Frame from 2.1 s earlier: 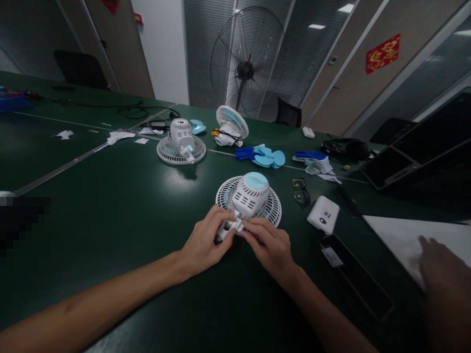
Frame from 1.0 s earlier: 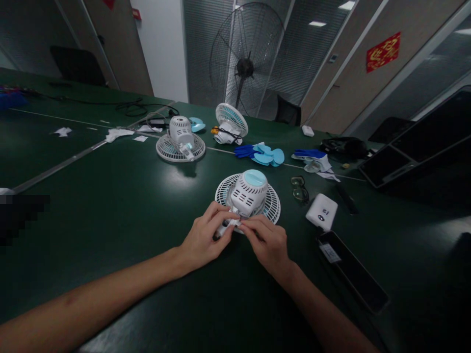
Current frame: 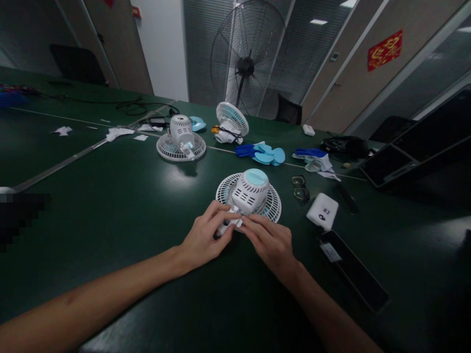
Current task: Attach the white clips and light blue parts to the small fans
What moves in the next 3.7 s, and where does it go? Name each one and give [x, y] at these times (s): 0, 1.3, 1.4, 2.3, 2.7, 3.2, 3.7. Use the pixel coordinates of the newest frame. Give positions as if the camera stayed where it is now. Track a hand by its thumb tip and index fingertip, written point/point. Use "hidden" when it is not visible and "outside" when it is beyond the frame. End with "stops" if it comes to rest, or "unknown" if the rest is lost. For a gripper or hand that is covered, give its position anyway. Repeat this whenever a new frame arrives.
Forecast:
right hand: [245, 228]/[240, 220] [245, 229]/[241, 223] [244, 227]/[241, 228] [244, 228]/[240, 226] [242, 226]/[241, 225] [243, 227]/[240, 230] [245, 228]/[241, 221]

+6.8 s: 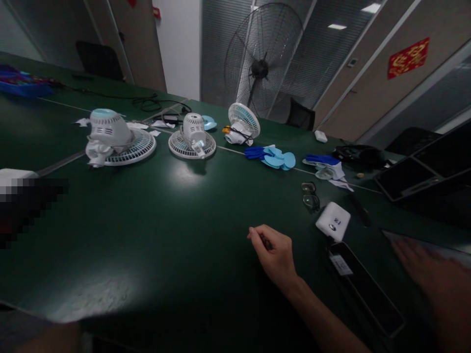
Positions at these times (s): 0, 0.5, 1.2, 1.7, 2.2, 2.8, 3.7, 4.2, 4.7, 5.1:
small white fan without cap: [193, 137] [193, 137] [193, 136] [196, 138] [197, 139] [210, 154] [235, 200] [235, 200] [234, 198] [237, 194]
white plastic clip: hidden hidden hidden hidden hidden [216, 178] [214, 233] [226, 269] [231, 256] [212, 230]
small light blue knob: hidden hidden hidden hidden hidden [240, 164] [270, 196] [275, 218] [246, 234] [250, 224]
right hand: [251, 232]/[249, 242] [250, 233]/[248, 243] [252, 232]/[251, 245] [251, 232]/[250, 244] [250, 234]/[249, 245] [253, 229]/[250, 235] [267, 197]/[262, 193] [265, 218]/[265, 211] [239, 234]/[235, 228] [242, 224]/[240, 217]

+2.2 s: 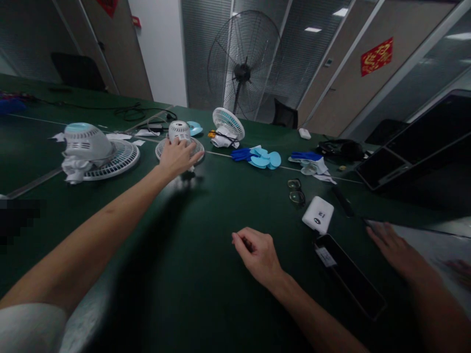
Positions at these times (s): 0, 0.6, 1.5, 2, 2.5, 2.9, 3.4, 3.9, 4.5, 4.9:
small white fan without cap: [180, 146] [194, 160] [220, 204] [220, 204] [220, 202] [222, 197] stops
white plastic clip: hidden [200, 184] [199, 240] [211, 275] [213, 261] [194, 238] [196, 232] [201, 228] [216, 230] [213, 229]
small light blue knob: hidden [224, 167] [255, 197] [255, 218] [229, 237] [233, 227] [229, 230] [230, 230] [240, 225] [235, 224]
left hand: [201, 153]/[194, 148] [197, 176]/[202, 176] [201, 264]/[217, 257] [205, 302]/[221, 275] [210, 270]/[227, 250] [196, 242]/[200, 230] [206, 232]/[196, 223] [202, 233]/[202, 226] [214, 236]/[211, 225] [211, 233]/[210, 222]
right hand: [234, 236]/[235, 248] [238, 231]/[235, 238] [252, 198]/[248, 194] [247, 219]/[247, 213] [223, 238]/[219, 232] [227, 228]/[224, 221] [223, 230]/[219, 225] [223, 231]/[221, 226] [235, 228]/[232, 217] [236, 232]/[231, 215]

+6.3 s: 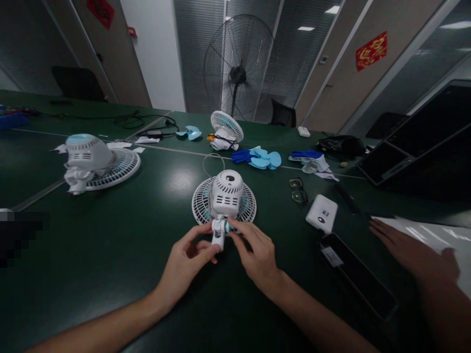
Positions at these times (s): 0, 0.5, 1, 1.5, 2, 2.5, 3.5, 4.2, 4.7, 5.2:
small white fan without cap: [224, 199] [236, 203] stops
small light blue knob: [228, 227] [229, 231] [233, 235] [231, 231] [230, 232] [230, 231] [226, 229] [225, 228] [226, 229] [225, 233]
left hand: [219, 246]/[216, 226] [219, 248]/[218, 227] [223, 251]/[218, 232] [224, 239]/[215, 231] [226, 241]/[215, 231] [226, 239]/[215, 230] [225, 238]/[217, 231] [221, 236]/[214, 219] [219, 238]/[227, 225] [220, 239]/[231, 224]
right hand: [235, 234]/[225, 222] [235, 238]/[227, 230] [236, 236]/[232, 224] [235, 240]/[231, 229] [236, 237]/[233, 233] [234, 238]/[231, 230] [233, 232]/[233, 239] [233, 236]/[227, 226] [231, 237]/[228, 229] [231, 232]/[233, 242]

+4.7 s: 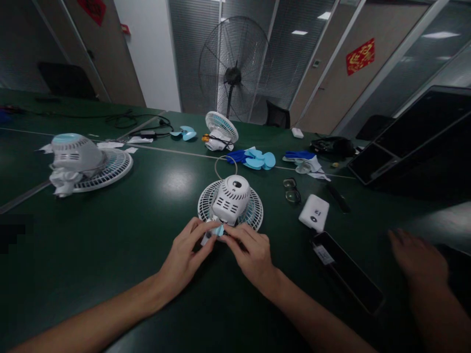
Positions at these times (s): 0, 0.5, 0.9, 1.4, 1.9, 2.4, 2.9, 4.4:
right hand: [225, 238]/[222, 230] [225, 234]/[227, 243] [226, 240]/[224, 230] [224, 234]/[224, 234] [229, 239]/[223, 230] [224, 231]/[224, 237] [226, 237]/[222, 230] [224, 236]/[221, 232]

